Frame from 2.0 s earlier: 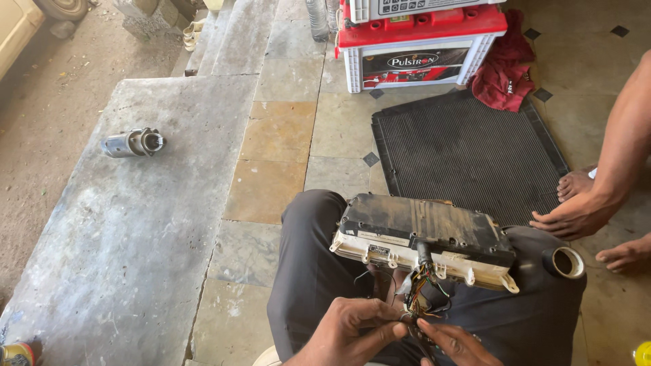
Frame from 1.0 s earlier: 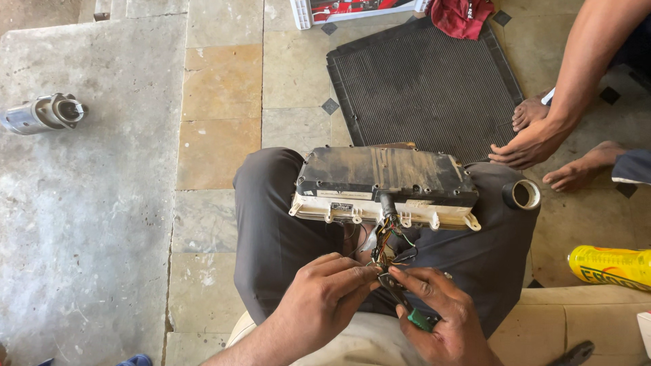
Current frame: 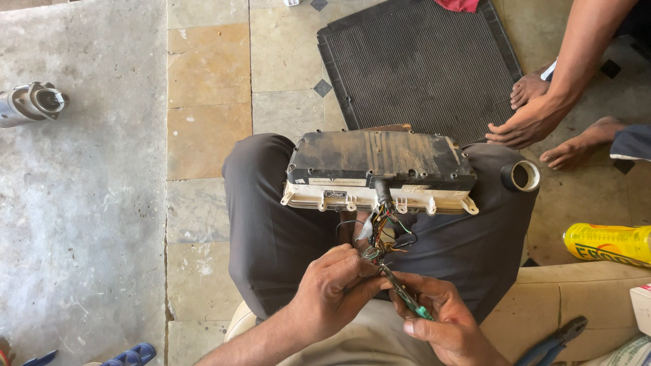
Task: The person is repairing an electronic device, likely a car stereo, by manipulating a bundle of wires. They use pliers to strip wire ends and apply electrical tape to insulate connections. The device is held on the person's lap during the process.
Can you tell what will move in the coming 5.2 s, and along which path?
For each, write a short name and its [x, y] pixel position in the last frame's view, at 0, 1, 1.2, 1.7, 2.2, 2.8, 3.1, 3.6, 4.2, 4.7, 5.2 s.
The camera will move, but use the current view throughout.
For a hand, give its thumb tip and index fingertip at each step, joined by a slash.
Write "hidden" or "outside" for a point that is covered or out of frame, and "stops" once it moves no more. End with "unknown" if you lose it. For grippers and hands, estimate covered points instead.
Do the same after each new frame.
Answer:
green-handled wire stripper: [408, 298] [536, 320] stops
bundle of multicoloured wires: [381, 232] [391, 233] [396, 234] [391, 232] stops
left hand: [386, 288]/[373, 278] [386, 207]/[390, 194] [402, 206]/[406, 193] [396, 209]/[400, 196] [401, 213]/[402, 198] [396, 216]/[401, 202] stops
right hand: [409, 329]/[386, 287] [544, 292]/[566, 291] [489, 231]/[500, 229] [408, 209]/[417, 185] [406, 205]/[408, 195] [421, 206]/[421, 185] [416, 208]/[413, 196] [411, 201]/[405, 202] [415, 208]/[410, 199] [426, 196]/[427, 182] [405, 216]/[398, 201]

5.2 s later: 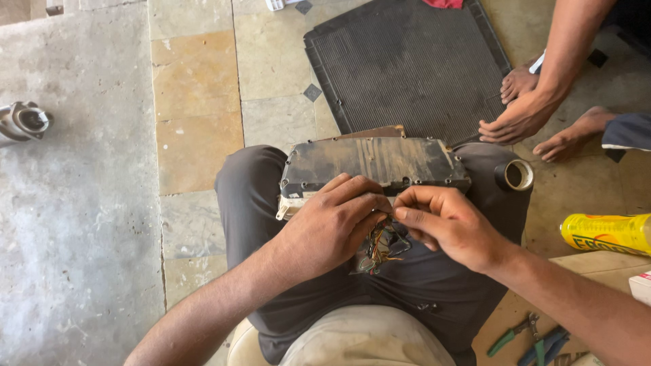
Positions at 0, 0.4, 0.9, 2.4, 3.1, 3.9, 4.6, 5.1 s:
right hand: [395, 225]/[388, 209] [407, 218]/[398, 208] [409, 209]/[411, 198] [406, 207]/[401, 187] [402, 215]/[396, 213] [397, 204]/[391, 217] [395, 210]/[388, 217] [401, 215]/[396, 199]

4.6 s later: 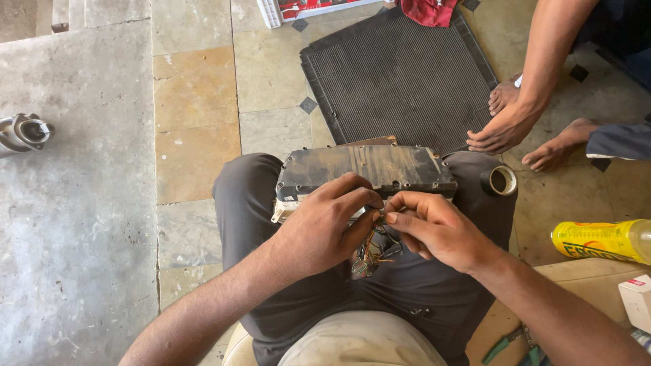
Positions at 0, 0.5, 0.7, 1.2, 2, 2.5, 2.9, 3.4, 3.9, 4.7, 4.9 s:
blue-handled pliers: [531, 358] [531, 358] [531, 358] [531, 358] [555, 341] [574, 308] [467, 250] [436, 233] [438, 237] [549, 229] [586, 270]
left hand: [376, 221]/[377, 205] [376, 217]/[376, 202] [375, 221]/[374, 207] [373, 228]/[380, 220] [375, 222]/[382, 211] [379, 221]/[383, 217] [374, 222]/[376, 215] [372, 222]/[375, 213] [372, 221]/[373, 213] [369, 225]/[375, 203] [359, 229]/[367, 204]
right hand: [390, 214]/[384, 221] [396, 218]/[391, 203] [387, 224]/[385, 213] [609, 251]/[578, 242] [535, 341]/[541, 347] [562, 315]/[571, 302] [476, 245]/[471, 227] [460, 227]/[452, 211] [467, 242]/[484, 230] [546, 250]/[553, 234] [564, 285]/[572, 289]

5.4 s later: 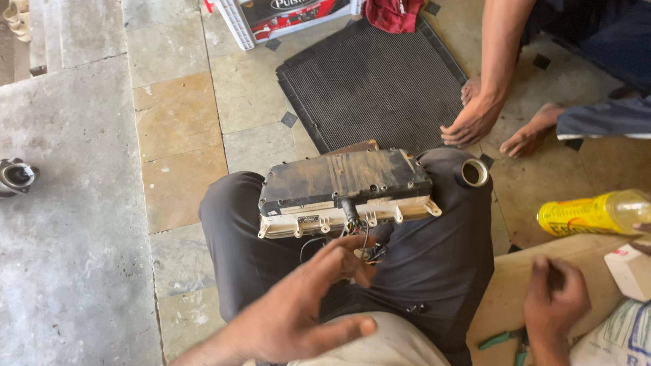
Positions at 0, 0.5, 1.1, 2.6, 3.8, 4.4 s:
bundle of multicoloured wires: [363, 244] [358, 248] [351, 246] [352, 236] [339, 238] [337, 239]
thin black wire: [310, 242] [373, 230] hidden hidden [390, 213] [411, 178]
left hand: [368, 330]/[362, 282] [447, 346]/[435, 279] [358, 320]/[350, 307] [388, 238]/[357, 213] [355, 234]/[342, 200] [357, 235]/[329, 204]
right hand: [531, 266]/[547, 268] [379, 219]/[373, 219] [367, 227]/[349, 208] [377, 225]/[368, 206] [414, 217]/[412, 204] [418, 182]/[422, 171]

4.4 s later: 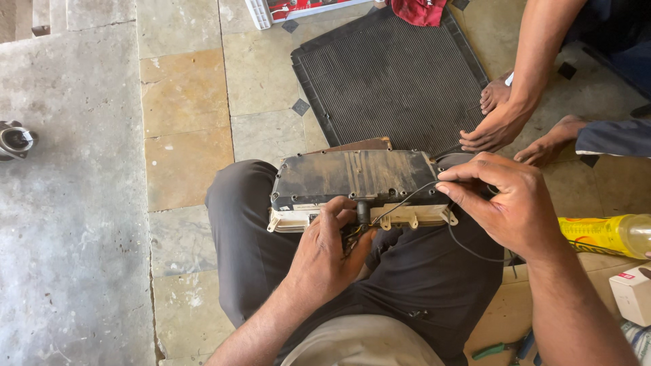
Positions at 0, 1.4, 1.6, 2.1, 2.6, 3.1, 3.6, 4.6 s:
roll of black electrical tape: hidden [407, 160] [399, 174] [400, 154] [404, 158] [400, 165] [399, 170] [400, 175]
bundle of multicoloured wires: [354, 238] [356, 255] stops
thin black wire: [437, 184] [396, 214] stops
left hand: [372, 235]/[348, 202] [416, 203]/[396, 151] [397, 176]/[390, 161] [389, 156]/[390, 141] [384, 161]/[394, 141] [374, 166]/[387, 145] [373, 173]/[386, 152] [373, 176]/[389, 155]
right hand: [442, 188]/[447, 177] [413, 195]/[416, 171] [400, 201]/[399, 178] [397, 179]/[401, 154] [396, 184]/[403, 156] [392, 191]/[398, 163] [392, 193]/[399, 165] [393, 199]/[397, 171]

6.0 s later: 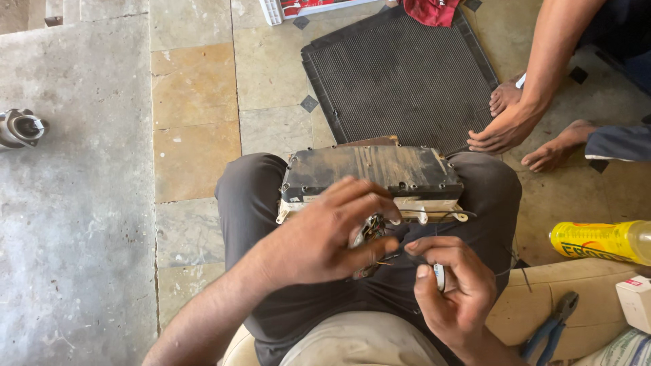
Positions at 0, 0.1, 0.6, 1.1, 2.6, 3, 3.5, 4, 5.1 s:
roll of black electrical tape: [435, 277] [435, 264] [430, 233] [414, 228] [401, 238] [402, 239] [401, 239] [401, 240] [379, 201]
bundle of multicoloured wires: [370, 242] [370, 255] [372, 255] [373, 245] [373, 255] [375, 248] [372, 245] [378, 257] [376, 245]
thin black wire: [458, 212] [458, 212] [461, 209] [462, 209] [452, 194] [446, 180] [439, 187] [439, 177] [444, 187]
left hand: [393, 247]/[392, 217] [390, 235]/[390, 206] [388, 216]/[390, 211] [380, 211]/[394, 188] [382, 230]/[385, 218] [379, 237]/[387, 212] [377, 251]/[386, 213] [394, 266]/[389, 209] [363, 200]/[374, 182]
right hand: [419, 262]/[422, 257] [420, 251]/[423, 245] [416, 220]/[418, 215] [398, 217]/[401, 207] [392, 216]/[388, 208] [392, 212]/[392, 206] [390, 217]/[388, 212] [391, 209]/[389, 205] [397, 214]/[399, 205]

